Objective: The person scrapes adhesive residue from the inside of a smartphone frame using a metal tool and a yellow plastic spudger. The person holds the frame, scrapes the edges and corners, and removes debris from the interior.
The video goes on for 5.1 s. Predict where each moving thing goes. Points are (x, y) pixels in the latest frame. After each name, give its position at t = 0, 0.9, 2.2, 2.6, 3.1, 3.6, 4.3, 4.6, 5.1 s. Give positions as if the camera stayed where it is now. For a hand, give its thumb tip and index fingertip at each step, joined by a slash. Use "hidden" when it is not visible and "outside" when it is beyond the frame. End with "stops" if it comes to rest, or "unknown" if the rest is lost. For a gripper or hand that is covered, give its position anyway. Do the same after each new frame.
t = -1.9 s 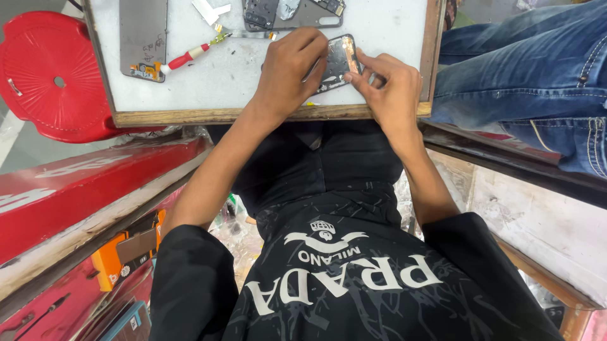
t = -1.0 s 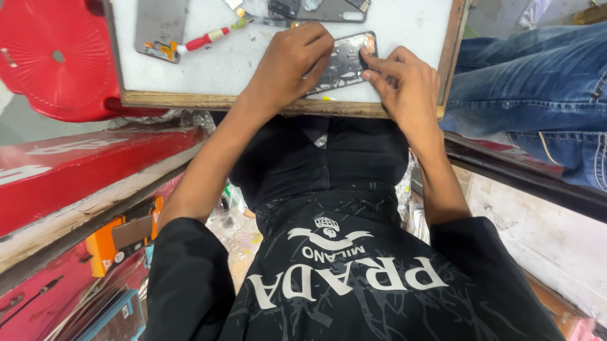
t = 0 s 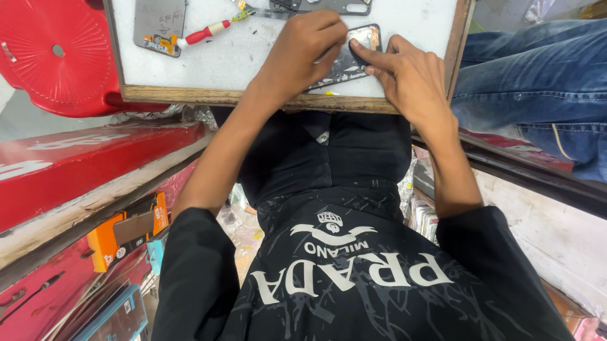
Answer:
smartphone frame: (344, 59) (346, 61) (336, 58) (336, 57) (347, 64) (333, 67) (354, 48) (339, 58) (334, 55)
thin metal scraping tool: hidden hidden (279, 70) (297, 67) (355, 26) (377, 14) (363, 11) (359, 12) (340, 17)
left hand: (339, 48)/(338, 40) (341, 51)/(340, 42) (285, 56)/(281, 51) (293, 68)/(287, 64) (371, 29)/(370, 23) (384, 21)/(378, 17) (363, 23)/(357, 17) (359, 19)/(357, 17) (339, 26)/(337, 23)
right hand: (365, 68)/(356, 44) (366, 70)/(358, 45) (366, 69)/(356, 47) (369, 65)/(355, 42) (354, 80)/(355, 64) (336, 92)/(340, 64) stops

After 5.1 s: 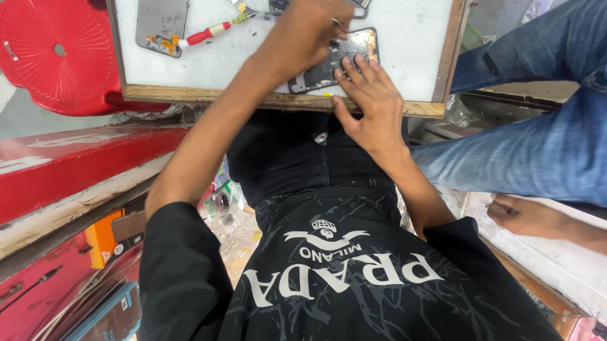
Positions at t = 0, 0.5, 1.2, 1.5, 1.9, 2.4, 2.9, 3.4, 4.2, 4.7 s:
smartphone frame: (332, 62) (331, 61) (334, 62) (336, 63) (338, 64) (322, 58) (316, 61) (316, 60) (330, 38) (340, 42)
thin metal scraping tool: (338, 25) (324, 28) (334, 27) (281, 40) (288, 47) (280, 45) (267, 48) (271, 70) (235, 62) (257, 69)
left hand: (337, 34)/(335, 31) (313, 35)/(320, 32) (318, 39)/(331, 25) (276, 49)/(291, 41) (277, 55)/(290, 46) (275, 49)/(277, 37) (269, 61)/(270, 51) (272, 81)/(275, 67) (262, 54)/(261, 48) (281, 55)/(279, 47)
right hand: (338, 97)/(337, 71) (332, 75)/(339, 69) (339, 75)/(340, 59) (342, 76)/(341, 62) (344, 76)/(342, 63) (320, 91)/(309, 62) (316, 95)/(305, 68) (315, 93)/(305, 68) (337, 39)/(348, 31) (353, 42)/(392, 12)

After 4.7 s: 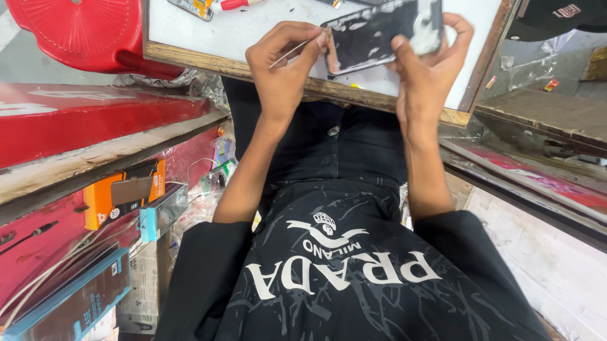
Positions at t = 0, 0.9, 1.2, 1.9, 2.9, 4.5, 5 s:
smartphone frame: (382, 36) (374, 64) (371, 64) (379, 68) (383, 65) (385, 50) (389, 59)
thin metal scraping tool: (294, 50) (320, 57) (300, 27) (385, 29) (386, 48) (315, 7) (315, 7)
left hand: (321, 39)/(321, 30) (327, 54)/(324, 49) (319, 32)/(315, 30) (403, 44)/(398, 39) (386, 51)/(383, 42) unknown
right hand: (396, 38)/(442, 14) (382, 71)/(403, 47) (382, 71)/(399, 48) (380, 69)/(396, 50) (382, 70)/(394, 48) (457, 23)/(395, 7) (446, 40)/(402, 13)

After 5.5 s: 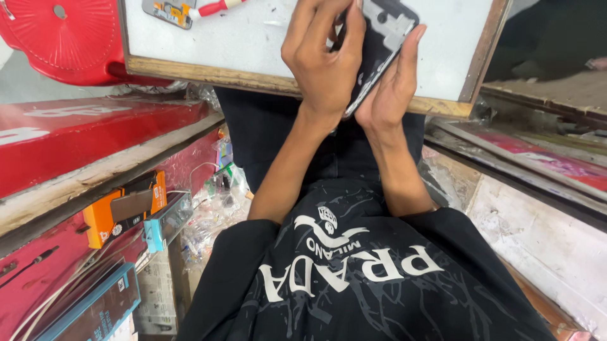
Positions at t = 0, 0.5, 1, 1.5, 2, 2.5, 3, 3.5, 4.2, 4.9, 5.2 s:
smartphone frame: (374, 52) (373, 51) (375, 51) (375, 48) (381, 50) (385, 48) (386, 42) (384, 43) (377, 14) (385, 41) (389, 34)
left hand: (358, 6)/outside (360, 9)/outside (364, 9)/(363, 2) (361, 11)/outside (374, 21)/(377, 7) (376, 23)/(380, 11) (377, 23)/(378, 10) (372, 20)/(371, 12) (398, 47)/(400, 29) (376, 26)/(376, 13) (384, 32)/(388, 16)
right hand: (422, 37)/(385, 7) (419, 38)/(382, 12) (419, 38)/(382, 11) (416, 37)/(386, 6) (416, 41)/(383, 7) (418, 38)/(381, 15) (416, 42)/(377, 18) (416, 40)/(384, 9) (407, 47)/(360, 30) (412, 42)/(382, 11) (409, 40)/(370, 16)

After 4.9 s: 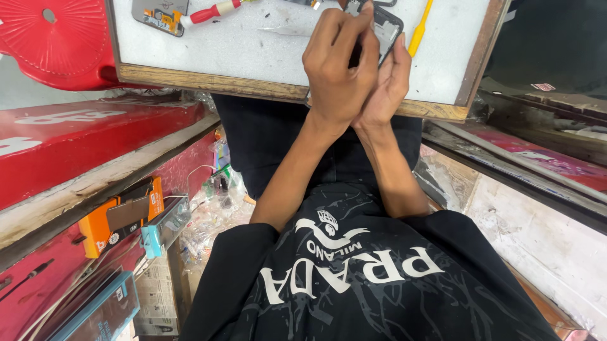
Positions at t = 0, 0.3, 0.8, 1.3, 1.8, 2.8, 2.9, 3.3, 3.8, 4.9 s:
smartphone frame: (379, 44) (384, 37) (371, 19) (369, 17) (370, 48) (352, 79) (351, 73) (351, 76) stops
left hand: (370, 29)/(370, 17) (378, 35)/(382, 20) (378, 41)/(386, 23) (380, 42)/(388, 23) (346, 22)/(345, 7) (357, 19)/(358, 4) (352, 19)/(354, 3) (354, 24)/(354, 10) (355, 30)/(362, 13) (342, 40)/(360, 21)
right hand: (406, 44)/(376, 13) (403, 43)/(364, 19) (404, 43)/(362, 20) (402, 43)/(361, 22) (404, 50)/(372, 24) (362, 47)/(355, 15) (356, 52)/(352, 17) (351, 52)/(344, 10) (350, 55)/(344, 16) (346, 55)/(341, 29)

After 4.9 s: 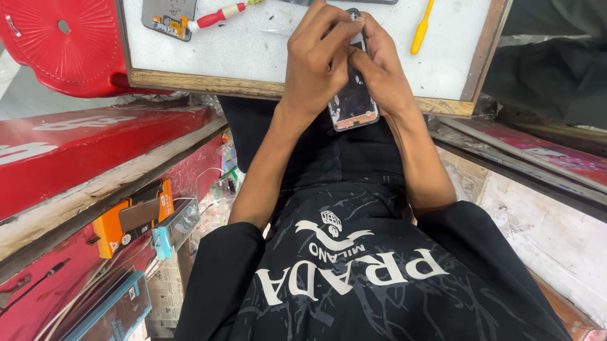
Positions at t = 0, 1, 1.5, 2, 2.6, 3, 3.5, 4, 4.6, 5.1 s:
smartphone frame: (351, 78) (354, 66) (352, 65) (353, 66) (357, 72) (358, 71) (362, 65) (362, 61) stops
left hand: (341, 39)/(358, 20) (344, 12)/(350, 3) (346, 15)/(351, 4) (347, 32)/(354, 23) (342, 27)/(352, 14) (346, 29)/(353, 18) (347, 47)/(362, 30) (359, 67)/(372, 51) (358, 57)/(371, 45) (359, 62)/(374, 47)
right hand: (347, 54)/(341, 29) (394, 20)/(351, 2) (354, 71)/(344, 3) (354, 70)/(341, 7) (394, 25)/(343, 6) (394, 25)/(340, 5) (397, 26)/(339, 3) (403, 26)/(342, 7) (407, 23)/(352, 1) (407, 20)/outside

